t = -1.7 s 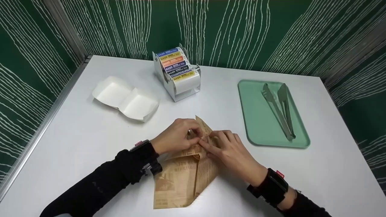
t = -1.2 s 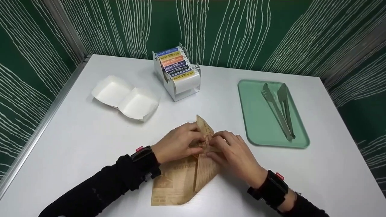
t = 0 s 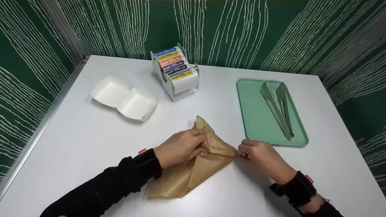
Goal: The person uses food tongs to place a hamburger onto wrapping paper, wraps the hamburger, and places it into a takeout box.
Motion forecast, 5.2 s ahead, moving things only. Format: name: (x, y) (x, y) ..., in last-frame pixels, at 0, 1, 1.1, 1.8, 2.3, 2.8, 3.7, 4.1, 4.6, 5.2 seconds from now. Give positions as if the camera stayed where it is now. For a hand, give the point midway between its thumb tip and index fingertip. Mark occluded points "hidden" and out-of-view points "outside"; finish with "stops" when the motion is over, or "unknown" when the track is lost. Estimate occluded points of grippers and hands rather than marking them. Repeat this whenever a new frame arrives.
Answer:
hamburger in brown printed wrapping paper: (198, 158) (196, 156) (196, 156) (192, 156) (190, 157) (191, 156) (192, 155) (203, 151) (205, 149) (208, 148)
left hand: (210, 147) (214, 141) (213, 140) (166, 157) (160, 172) (164, 165) (174, 167) (207, 145) (211, 140) (210, 142)
right hand: (246, 155) (217, 142) (216, 141) (215, 142) (214, 142) (214, 142) (214, 143) (214, 144) (219, 146) (210, 172)

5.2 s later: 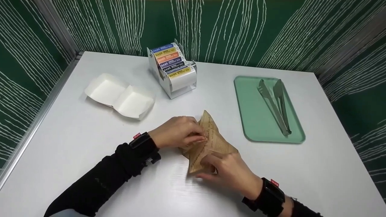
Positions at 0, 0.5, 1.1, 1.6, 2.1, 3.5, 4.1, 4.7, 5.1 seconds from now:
hamburger in brown printed wrapping paper: (207, 146) (209, 145) (208, 146) (208, 147) (206, 147) (203, 147) (203, 144) (200, 142) (199, 141)
left hand: (209, 140) (211, 138) (211, 138) (215, 131) (217, 131) (217, 128) (194, 137) (183, 135) (182, 130)
right hand: (209, 170) (216, 173) (221, 168) (222, 167) (225, 158) (216, 145) (215, 143) (216, 146) (216, 147)

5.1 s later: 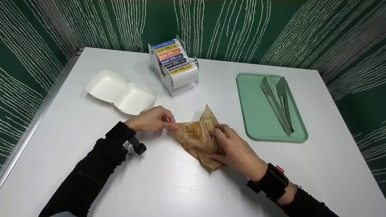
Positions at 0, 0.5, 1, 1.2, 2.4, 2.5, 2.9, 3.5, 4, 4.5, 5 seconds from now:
hamburger in brown printed wrapping paper: (200, 139) (200, 140) (200, 140) (199, 140) (199, 139) (199, 139) (199, 142) (195, 139) (191, 137) stops
left hand: (183, 128) (184, 126) (184, 124) (184, 120) (202, 161) (202, 157) (212, 130) (206, 130) (199, 129) (205, 133) (205, 134)
right hand: (218, 146) (217, 150) (217, 149) (217, 148) (215, 142) (216, 142) (215, 139) (211, 137) (211, 127) (211, 74) (204, 64)

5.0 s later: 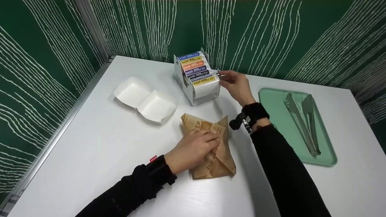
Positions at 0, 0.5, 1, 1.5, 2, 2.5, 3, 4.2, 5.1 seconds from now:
right hand: (227, 77) (225, 77) (225, 76) (224, 76) (202, 83) stops

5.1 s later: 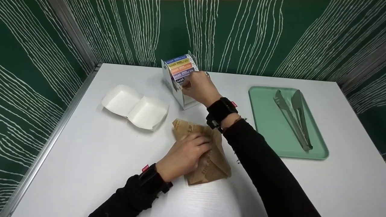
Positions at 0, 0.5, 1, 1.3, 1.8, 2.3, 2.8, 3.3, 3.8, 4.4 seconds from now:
yellow label sticker: hidden hidden (196, 83) (203, 78) (222, 67) (231, 89) (231, 127) (223, 133) (214, 136) (213, 136)
right hand: (192, 88) (194, 86) (204, 80) (215, 75) (240, 62) (244, 91) (243, 129) (234, 134) (224, 137) (219, 141)

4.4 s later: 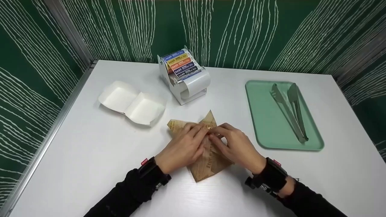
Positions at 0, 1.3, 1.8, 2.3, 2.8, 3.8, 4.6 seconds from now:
hamburger in brown printed wrapping paper: (203, 148) (203, 148) (204, 147) (206, 148) (207, 147) (209, 149) (220, 148)
yellow label sticker: (210, 130) (209, 131) (209, 130) (214, 131) (213, 131) (218, 133) (227, 134)
left hand: (213, 136) (212, 140) (213, 140) (214, 139) (213, 139) (217, 142) (170, 116)
right hand: (217, 134) (218, 130) (220, 127) (220, 130) (227, 130) (221, 134) (233, 135)

